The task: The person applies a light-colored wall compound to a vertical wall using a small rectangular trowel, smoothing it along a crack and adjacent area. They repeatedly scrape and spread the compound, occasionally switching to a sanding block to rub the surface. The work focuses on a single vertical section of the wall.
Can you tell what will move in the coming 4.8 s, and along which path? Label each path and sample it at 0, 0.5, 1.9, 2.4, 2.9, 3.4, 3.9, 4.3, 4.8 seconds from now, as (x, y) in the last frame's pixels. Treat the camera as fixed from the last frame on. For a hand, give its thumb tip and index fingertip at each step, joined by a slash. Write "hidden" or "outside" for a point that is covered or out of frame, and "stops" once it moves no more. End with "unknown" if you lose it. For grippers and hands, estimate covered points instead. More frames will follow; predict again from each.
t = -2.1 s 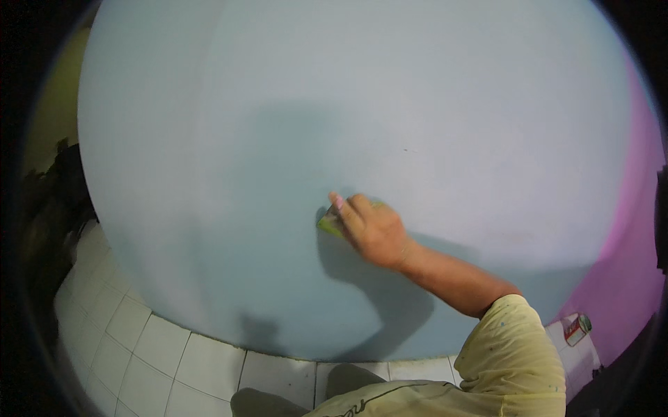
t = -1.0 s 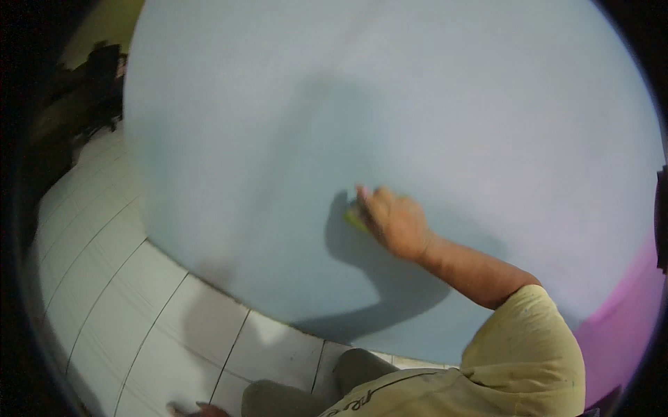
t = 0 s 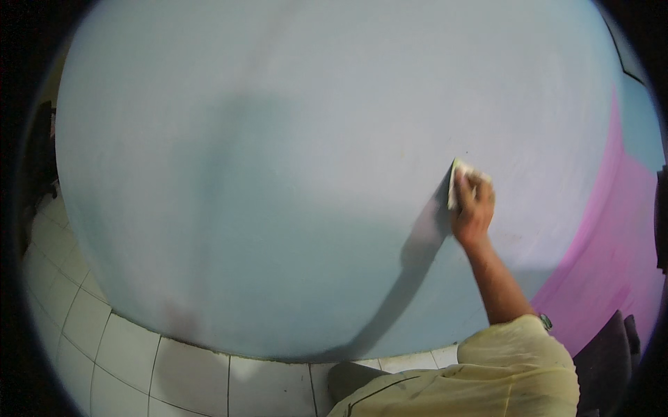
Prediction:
green-stained rectangular scraper: (467, 182) (480, 168) (288, 285) (283, 257) (266, 303) (238, 284) (230, 295) (273, 152) (201, 219)
right hand: (464, 187)/(463, 161) (470, 181)/(471, 153) (309, 292)/(288, 267) (301, 247)/(284, 212) (282, 294)/(256, 273) (255, 291)/(233, 271) (246, 305)/(228, 290) (261, 158)/(276, 139) (204, 235)/(196, 218)

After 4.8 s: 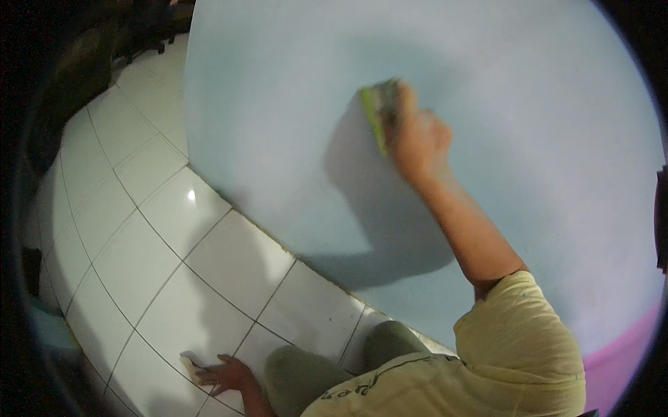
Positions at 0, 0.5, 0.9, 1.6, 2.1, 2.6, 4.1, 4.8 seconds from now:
green-stained rectangular scraper: (384, 115) (330, 214) (366, 260) (526, 134) (450, 254) (432, 245) (366, 253) (595, 283)
folded reddish-brown sandpaper: (193, 369) (194, 367) (192, 368) (187, 367) (190, 367) (190, 367) (195, 371) (184, 351)
left hand: (220, 358)/(200, 371) (220, 357)/(199, 368) (217, 354)/(197, 366) (217, 356)/(197, 368) (218, 355)/(200, 369) (218, 357)/(197, 368) (222, 358)/(200, 368) (194, 345)/(177, 344)
right hand: (379, 132)/(377, 111) (329, 226)/(326, 214) (371, 285)/(359, 273) (504, 163)/(493, 135) (439, 283)/(430, 268) (416, 273)/(410, 261) (356, 263)/(353, 256) (591, 291)/(602, 281)

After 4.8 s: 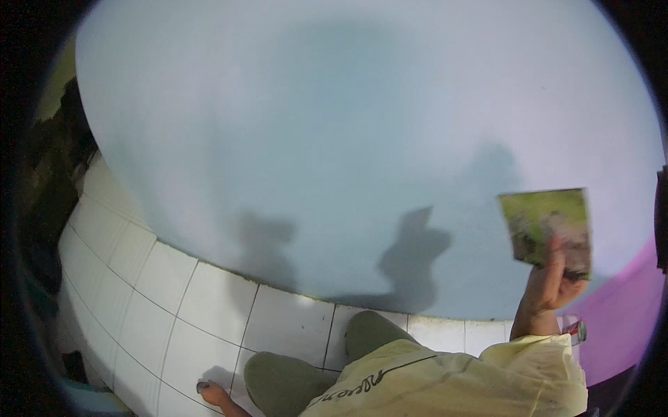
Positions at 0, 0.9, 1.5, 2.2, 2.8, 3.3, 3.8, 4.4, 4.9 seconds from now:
green-stained rectangular scraper: (546, 229) (574, 208) (555, 203) (551, 198) (550, 200) (553, 200) (553, 200) (550, 197) (554, 201)
folded reddish-brown sandpaper: (202, 387) (351, 158) (458, 76) (487, 101) (480, 147) (482, 112) (487, 71) (529, 17) (540, 21)
left hand: (209, 380)/(197, 383) (368, 166)/(341, 131) (466, 134)/(460, 78) (477, 135)/(495, 101) (472, 148)/(487, 115) (475, 129)/(488, 92) (476, 106)/(493, 65) (516, 69)/(529, 32) (525, 70)/(540, 34)
right hand: (541, 244)/(558, 223) (584, 210)/(593, 210) (556, 205)/(565, 208) (551, 200)/(561, 203) (551, 203)/(561, 206) (555, 203)/(564, 207) (554, 203)/(563, 203) (552, 201)/(562, 201) (559, 206)/(566, 205)

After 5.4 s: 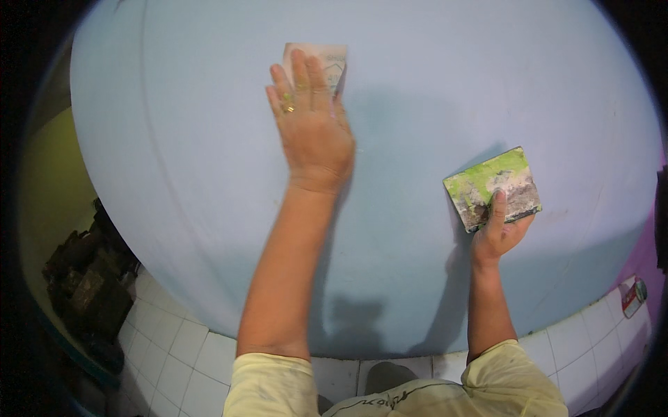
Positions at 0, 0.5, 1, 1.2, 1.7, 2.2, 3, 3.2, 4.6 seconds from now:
green-stained rectangular scraper: (494, 190) (501, 190) (495, 183) (513, 191) (506, 184) (520, 182) (523, 180) (527, 177) (532, 169)
folded reddish-brown sandpaper: (317, 69) (267, 75) (373, 251) (228, 193) (336, 255) (266, 256) (249, 271) (192, 252) (293, 307)
left hand: (342, 114)/(325, 66) (275, 108)/(269, 69) (369, 259)/(339, 235) (247, 210)/(221, 194) (344, 265)/(308, 251) (273, 262)/(247, 251) (262, 273)/(241, 270) (205, 252)/(192, 252) (295, 306)/(279, 304)
right hand: (501, 193)/(516, 184) (507, 194)/(522, 183) (501, 187)/(516, 178) (517, 193)/(530, 185) (514, 182)/(528, 175) (521, 184)/(538, 174) (528, 182)/(540, 170) (532, 180)/(544, 166) (534, 173)/(547, 161)

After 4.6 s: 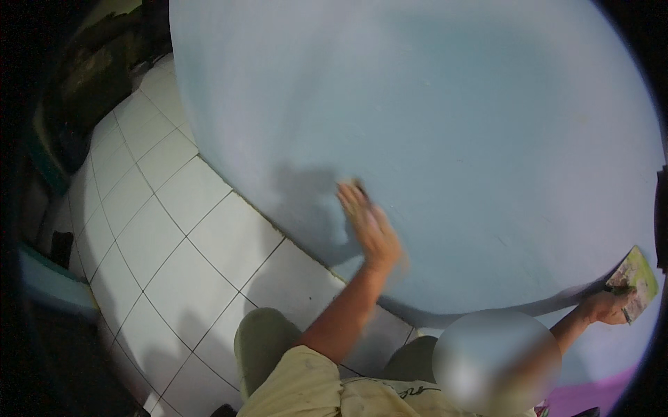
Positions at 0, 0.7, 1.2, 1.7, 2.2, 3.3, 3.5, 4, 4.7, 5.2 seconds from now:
green-stained rectangular scraper: (633, 284) (636, 281) (634, 280) (635, 277) (593, 307) (504, 271) (511, 274) (511, 307) (526, 272) (528, 263)
folded reddish-brown sandpaper: (358, 194) (297, 128) (458, 285) (522, 81) (535, 106) (321, 218) (316, 218) (358, 237) (343, 232) (340, 228)
left hand: (364, 197)/(339, 178) (330, 142)/(304, 128) (443, 309)/(454, 297) (522, 121)/(509, 91) (533, 130)/(520, 80) (320, 227)/(326, 231) (319, 228)/(325, 233) (364, 247)/(359, 252) (349, 240)/(347, 249) (346, 235)/(344, 244)
right hand: (635, 290)/(638, 290) (638, 290)/(643, 287) (636, 289)/(640, 290) (635, 284)/(639, 290) (595, 316)/(604, 304) (502, 273)/(513, 269) (505, 271)/(514, 267) (491, 317)/(495, 300) (502, 298)/(493, 276) (504, 291)/(498, 271)

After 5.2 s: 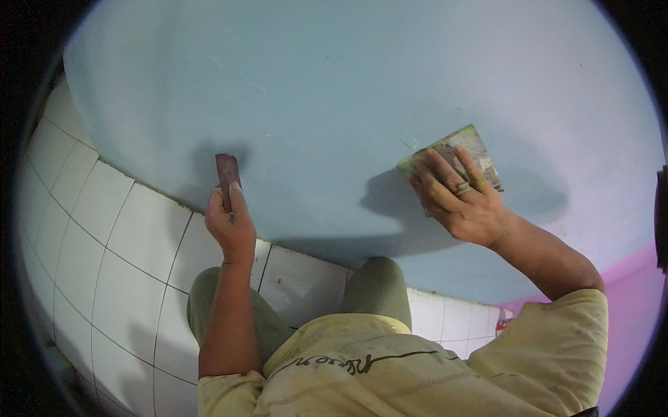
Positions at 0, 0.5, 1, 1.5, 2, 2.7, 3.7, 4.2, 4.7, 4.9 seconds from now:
green-stained rectangular scraper: (452, 169) (453, 164) (440, 153) (449, 163) (425, 185) (433, 184) (446, 164) (438, 160) (467, 187) (582, 203)
folded reddish-brown sandpaper: (229, 179) (239, 179) (245, 183) (270, 196) (316, 242) (318, 233) (319, 232) (317, 231) (307, 229) (286, 221)
left hand: (235, 185)/(238, 196) (244, 184)/(245, 200) (251, 190)/(250, 203) (269, 200)/(266, 198) (326, 205)/(278, 154) (323, 201)/(276, 152) (326, 199)/(279, 150) (326, 201)/(281, 152) (298, 194)/(256, 172) (280, 196)/(283, 203)
right hand: (432, 206)/(417, 183) (431, 206)/(417, 182) (418, 202)/(406, 173) (437, 181)/(459, 136) (422, 175)/(445, 179) (436, 176)/(458, 176) (442, 156)/(467, 159) (422, 162)/(443, 159) (463, 179)/(478, 180) (592, 192)/(597, 198)

